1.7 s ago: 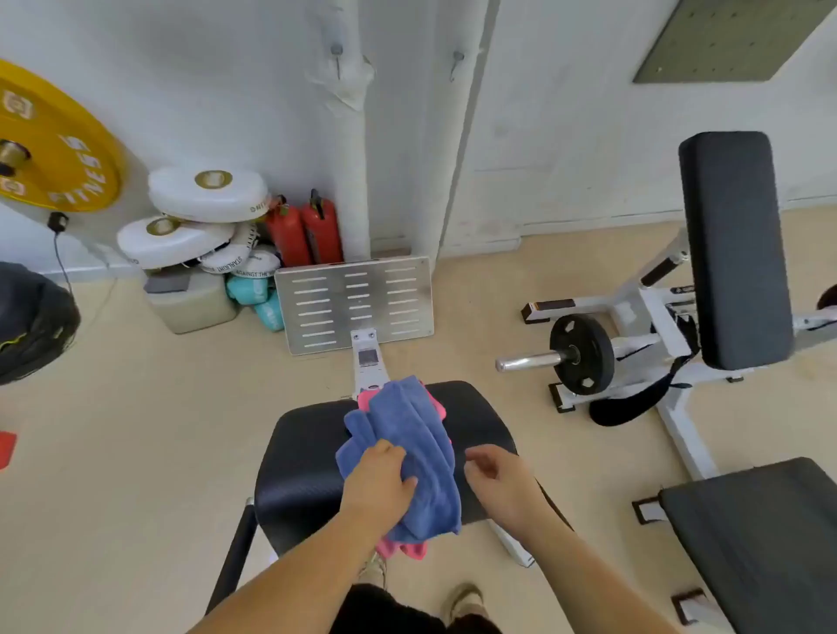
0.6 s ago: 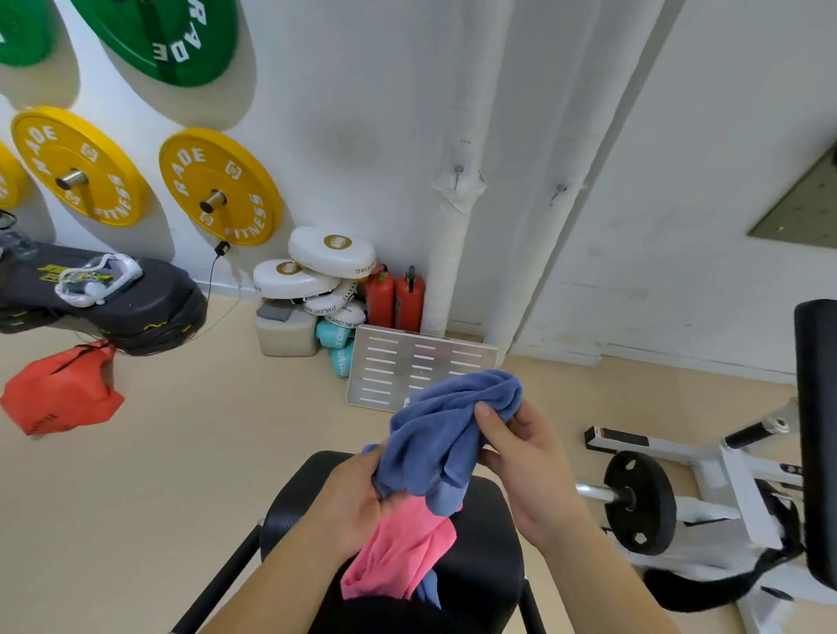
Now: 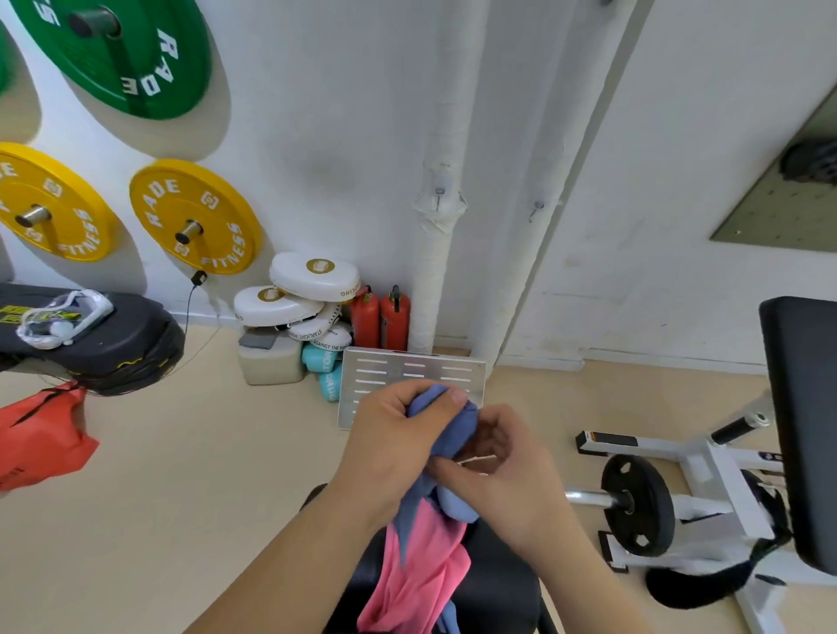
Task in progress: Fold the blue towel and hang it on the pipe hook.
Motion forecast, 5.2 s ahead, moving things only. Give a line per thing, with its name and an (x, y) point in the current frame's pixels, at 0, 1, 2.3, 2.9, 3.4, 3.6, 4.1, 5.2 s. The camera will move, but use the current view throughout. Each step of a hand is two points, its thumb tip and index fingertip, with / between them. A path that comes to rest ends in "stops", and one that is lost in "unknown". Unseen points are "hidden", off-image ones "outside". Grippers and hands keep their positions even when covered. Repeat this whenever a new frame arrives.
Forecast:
blue towel: (439, 451) (451, 467) (443, 484) (441, 403) (428, 312) (415, 375) (405, 616) (395, 602)
left hand: (458, 391)/(466, 395) (443, 471)/(420, 382) (456, 456)/(440, 443) (353, 379)/(313, 380) (325, 311)/(300, 299) (320, 378)/(319, 363) (269, 623)/(286, 628) (294, 542)/(294, 562)
right hand: (432, 473)/(456, 427) (473, 452)/(463, 451) (475, 414)/(468, 414) (553, 318)/(549, 328) (584, 272)/(573, 277) (556, 354)/(545, 360) (536, 599)/(530, 605) (489, 557)/(490, 572)

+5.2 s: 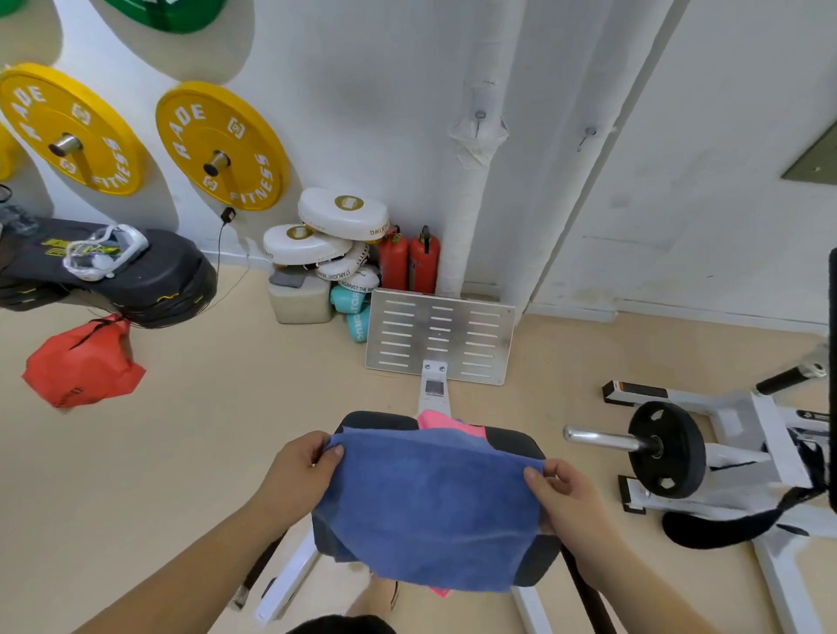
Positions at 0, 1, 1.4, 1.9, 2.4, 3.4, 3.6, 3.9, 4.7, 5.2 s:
blue towel: (432, 506) (415, 469) (416, 461) (416, 460) (416, 461) (431, 464) (457, 486) (499, 494) (451, 354) (440, 524)
left hand: (335, 449)/(335, 466) (343, 428)/(357, 407) (357, 412)/(355, 412) (356, 405)/(357, 401) (357, 424)/(356, 422) (344, 434)/(340, 429) (341, 445)/(338, 443) (360, 482)/(378, 451) (330, 371)/(340, 368) (314, 578)/(330, 589)
right hand: (524, 473)/(524, 486) (469, 434)/(465, 423) (471, 425)/(467, 419) (471, 433)/(465, 428) (469, 432)/(467, 429) (524, 430)/(520, 429) (569, 450)/(552, 437) (649, 456)/(627, 468) (579, 382)/(573, 380) (550, 601)/(551, 598)

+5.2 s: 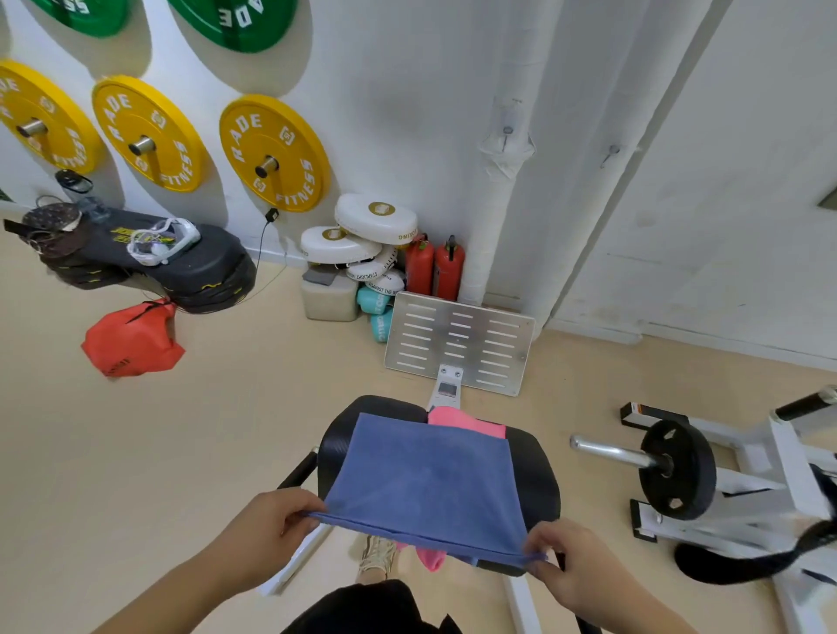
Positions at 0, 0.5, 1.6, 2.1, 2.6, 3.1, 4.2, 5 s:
blue towel: (429, 486) (431, 463) (430, 447) (427, 455) (352, 426) (378, 432) (374, 433) (393, 437)
left hand: (311, 519)/(323, 529) (342, 430)/(350, 438) (364, 429)/(359, 425) (352, 399)/(350, 400) (309, 373)/(303, 378) (396, 414)/(389, 408) (365, 430)/(357, 422) (397, 443)/(376, 411)
right hand: (526, 569)/(526, 565) (515, 466)/(513, 468) (499, 445)/(501, 438) (515, 463)/(510, 458) (420, 424)/(417, 419) (429, 456)/(422, 441) (364, 455)/(385, 422) (428, 463)/(417, 436)

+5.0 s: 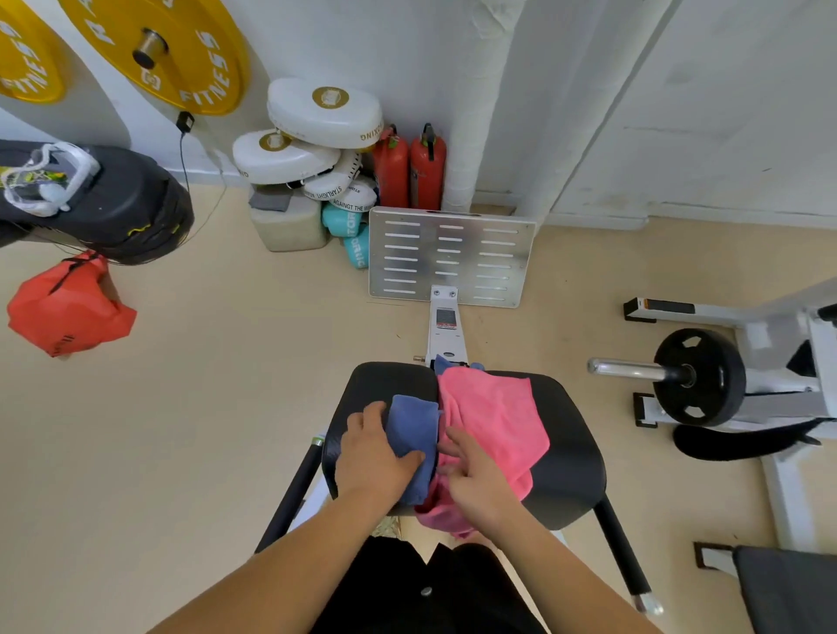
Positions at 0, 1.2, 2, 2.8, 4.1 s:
blue towel: (412, 442) outside outside hidden hidden
left hand: (419, 450)/(384, 410) outside outside unknown
right hand: (462, 471)/(442, 436) outside outside unknown

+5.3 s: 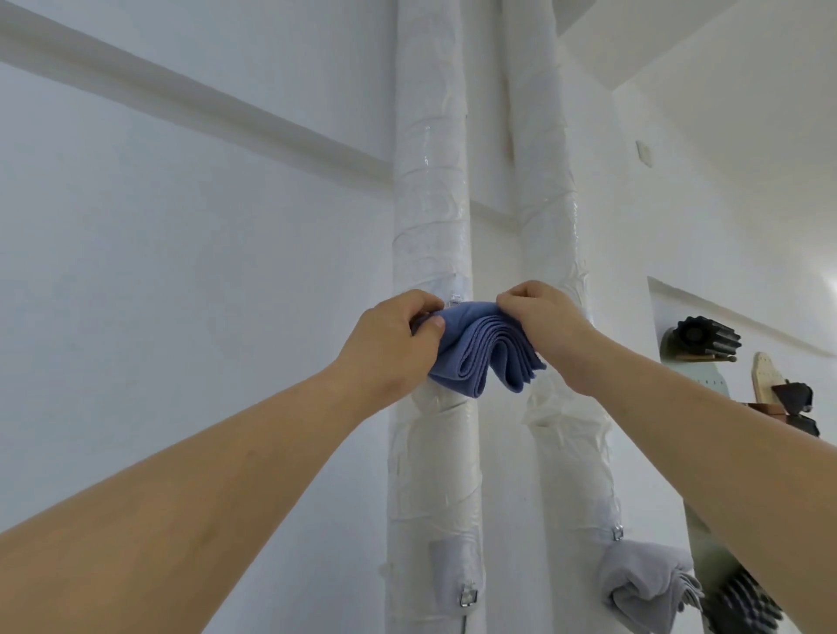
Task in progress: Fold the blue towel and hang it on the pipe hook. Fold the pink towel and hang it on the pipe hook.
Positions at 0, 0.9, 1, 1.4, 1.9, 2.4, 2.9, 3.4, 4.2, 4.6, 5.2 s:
blue towel: (479, 344) (447, 395) hidden hidden hidden hidden hidden hidden hidden hidden hidden
left hand: (434, 318)/(446, 308) outside outside unknown
right hand: (503, 299)/(500, 310) outside outside unknown

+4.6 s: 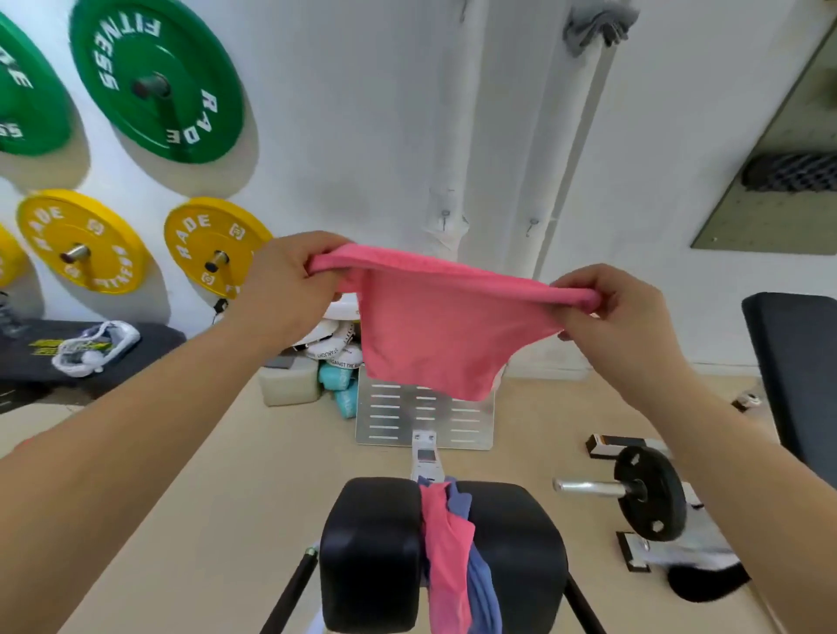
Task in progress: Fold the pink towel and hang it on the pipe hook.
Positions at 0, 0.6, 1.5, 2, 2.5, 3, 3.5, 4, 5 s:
pink towel: (445, 318) (410, 553) (417, 560) (424, 607) outside (423, 632) (414, 602) (421, 515) (426, 574)
left hand: (334, 276)/(360, 254) outside (319, 494)/(331, 503) (345, 468)/(337, 468) (356, 483)/(355, 465) (359, 469)/(362, 468) (350, 447)/(356, 450) (350, 409)/(364, 407) (343, 624)/(362, 628)
right hand: (564, 313)/(552, 297) outside (483, 475)/(475, 488) (446, 449)/(454, 472) (448, 475)/(439, 476) (446, 473)/(448, 475) (450, 453)/(446, 448) (496, 433)/(492, 414) (525, 608)/(532, 608)

